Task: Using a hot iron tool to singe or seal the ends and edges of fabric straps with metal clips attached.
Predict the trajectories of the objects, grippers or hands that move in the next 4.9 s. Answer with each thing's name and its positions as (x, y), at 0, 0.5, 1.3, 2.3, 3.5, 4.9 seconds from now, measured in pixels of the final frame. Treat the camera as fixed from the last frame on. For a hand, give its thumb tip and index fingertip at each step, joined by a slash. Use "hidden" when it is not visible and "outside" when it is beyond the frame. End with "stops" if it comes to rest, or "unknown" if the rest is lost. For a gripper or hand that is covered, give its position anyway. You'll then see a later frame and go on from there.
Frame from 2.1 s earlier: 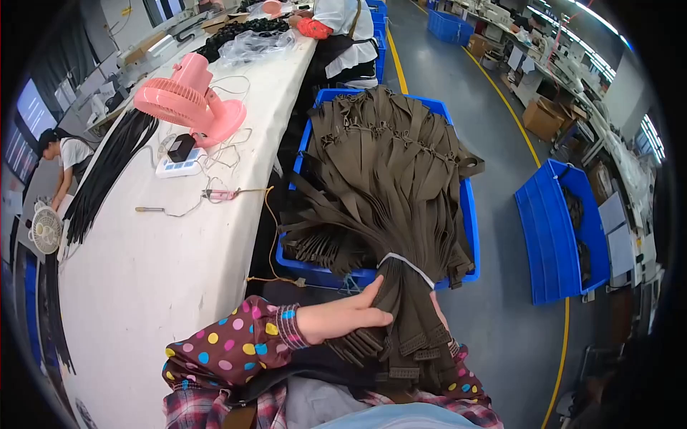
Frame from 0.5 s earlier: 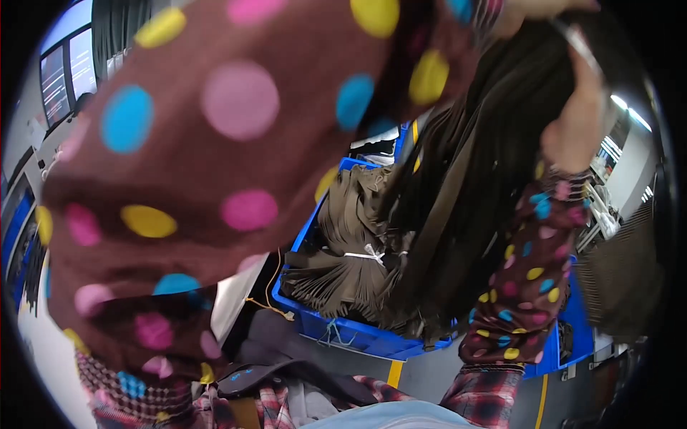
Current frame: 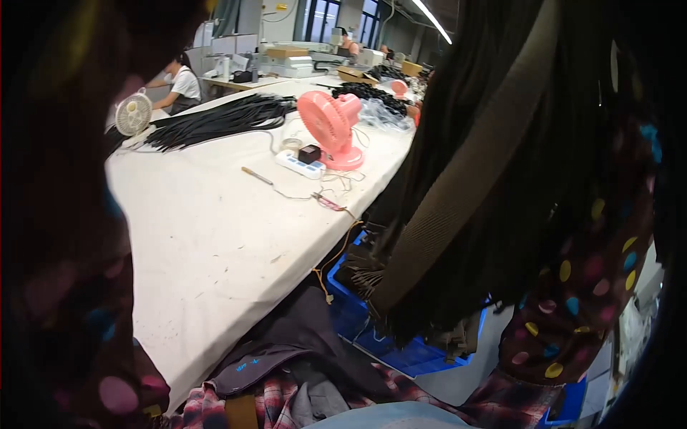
tied bundle of olive straps with metal clips: (494, 172) (227, 135) (204, 268) (233, 258) (213, 229) (213, 238)
single olive strap with metal clip: hidden hidden (372, 236) (409, 256) (429, 254) (420, 250)

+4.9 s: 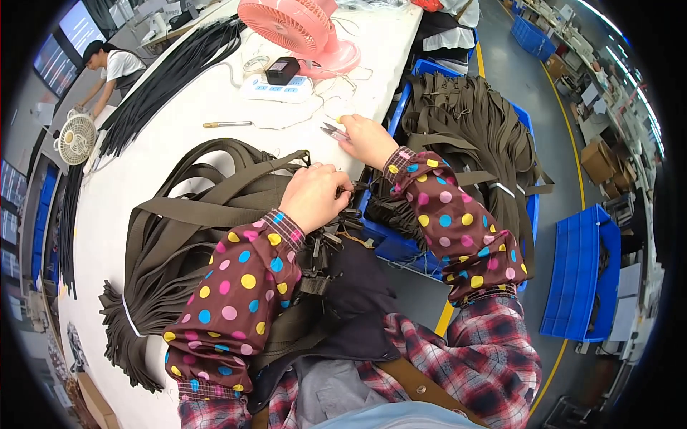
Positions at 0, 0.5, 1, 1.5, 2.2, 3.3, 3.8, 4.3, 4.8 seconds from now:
tied bundle of olive straps with metal clips: (204, 241) (206, 241) (206, 242) (201, 240) (200, 230) (206, 290) (180, 318) (180, 297) (185, 290)
pink thread snips: (337, 133) (384, 194) (366, 194) (377, 163) hidden (320, 153) stops
single olive strap with metal clip: (470, 177) (444, 180) (449, 182) (463, 187) (463, 187) (463, 187) hidden hidden hidden
left hand: (345, 195)/(344, 191) (342, 195)/(340, 195) (342, 194)/(338, 195) (336, 197)/(332, 197) (334, 215)/(331, 209) unknown
right hand: (342, 140)/(345, 128) (380, 206)/(391, 188) (368, 208)/(377, 196) (377, 173)/(387, 159) (307, 143)/(313, 130) (254, 228)/(249, 208) (222, 274)/(201, 262) (145, 285)/(131, 272) (141, 302)/(143, 277)

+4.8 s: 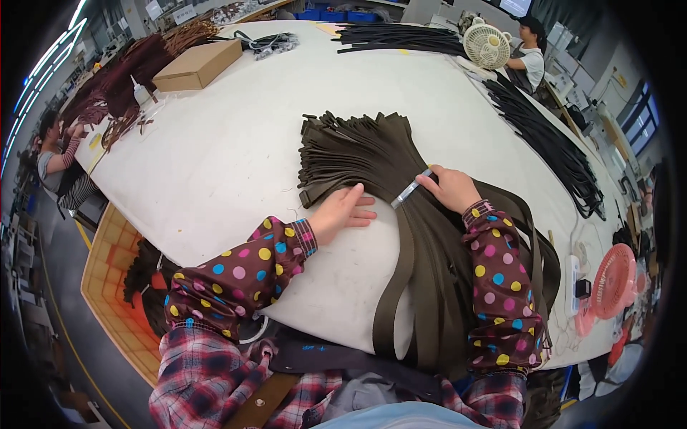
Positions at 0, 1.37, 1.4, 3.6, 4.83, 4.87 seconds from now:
tied bundle of olive straps with metal clips: (435, 231) (437, 211) (434, 210) (371, 210) (336, 153) (336, 154)
left hand: (359, 182)/(366, 194) (363, 107)/(376, 112) (361, 101)/(374, 106) (220, 156)/(235, 156) (296, 174)/(304, 178) (296, 175)/(305, 180)
right hand: (418, 176)/(434, 175) (340, 320)/(355, 294) (347, 319)/(364, 294) (444, 309)/(438, 288) (459, 208)/(475, 188) (455, 214)/(471, 194)

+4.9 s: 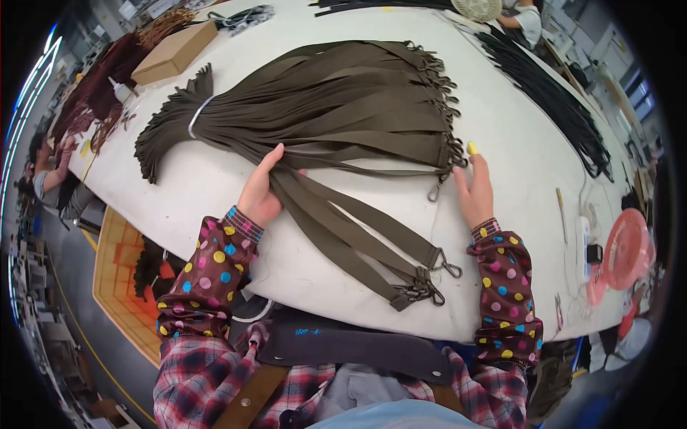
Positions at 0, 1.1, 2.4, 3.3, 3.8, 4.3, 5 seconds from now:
tied bundle of olive straps with metal clips: (317, 118) (331, 124) (329, 134) (346, 159) (327, 168) (334, 163) (343, 154)
left hand: (277, 144)/(288, 148) (300, 186)/(305, 193) (284, 59)/(272, 61) (333, 115)/(341, 101) outside/(478, 400) (303, 402)/(471, 364) (350, 173)/(366, 146)
right hand: (452, 173)/(469, 151) (417, 179)/(422, 141) (403, 205)/(413, 205) (428, 173)/(433, 143) (413, 137)/(410, 115) (405, 136)/(401, 115) (432, 166)/(442, 134)

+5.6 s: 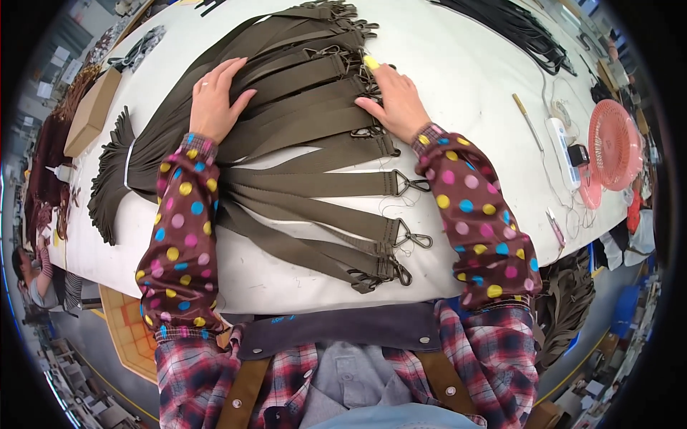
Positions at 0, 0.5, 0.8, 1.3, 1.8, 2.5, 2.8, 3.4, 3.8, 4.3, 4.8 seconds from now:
tied bundle of olive straps with metal clips: (268, 134) (243, 136) (226, 124) (246, 128) (271, 121) (272, 122) (272, 117) (265, 106) (263, 108) (267, 109) (260, 112)
left hand: (250, 91)/(245, 66) (267, 245)/(289, 196) (284, 184)/(292, 137) (237, 192)/(227, 179) (358, 190)/(362, 172) (359, 212)/(358, 184) (356, 189)/(352, 178) (348, 158)/(340, 160) (343, 162)/(350, 146) (366, 188)/(367, 176) (344, 191)/(345, 196)
right hand: (363, 102)/(370, 65) (377, 275)/(356, 233) (394, 177)/(381, 138) (395, 177)/(391, 142) (383, 191)/(370, 155) (399, 182)/(405, 170) (389, 167)/(395, 159) (381, 125)/(385, 118) (376, 134)/(378, 123) (372, 139)/(377, 126) (369, 147)/(368, 133)

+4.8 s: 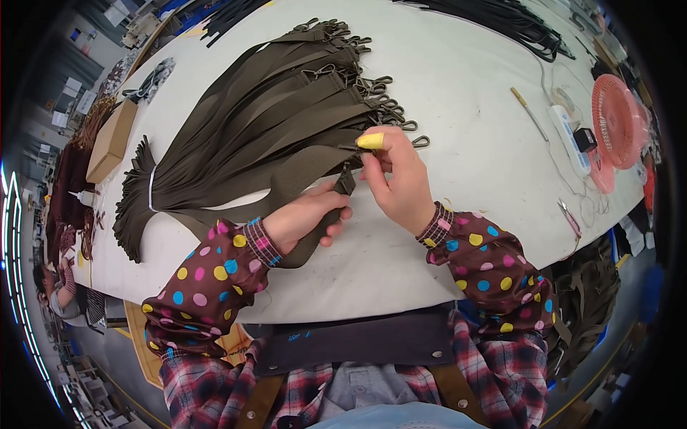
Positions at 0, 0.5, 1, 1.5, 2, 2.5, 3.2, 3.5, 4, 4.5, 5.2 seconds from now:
tied bundle of olive straps with metal clips: (263, 134) (258, 133) (267, 135) (269, 140) (258, 142) (243, 146) (265, 133) (260, 135) (254, 138) (248, 133) (238, 133)
left hand: (348, 201)/(350, 205) (335, 196)/(344, 180) (385, 267)/(417, 235) (387, 248)/(410, 242) (388, 235)/(403, 216) (377, 188)/(389, 170) (371, 191)/(371, 157) (367, 195)/(366, 183) (384, 185)/(374, 144) (379, 194)/(360, 147) (278, 188)/(255, 152)
right hand: (365, 156)/(362, 143) (376, 147)/(378, 134) (405, 176)/(408, 156) (408, 196)/(405, 169) (407, 177)/(408, 142) (409, 145)/(399, 123) (401, 154)/(408, 142) (408, 154)/(408, 148) (427, 157)/(427, 147) (395, 188)/(403, 152) (389, 147)/(376, 126)

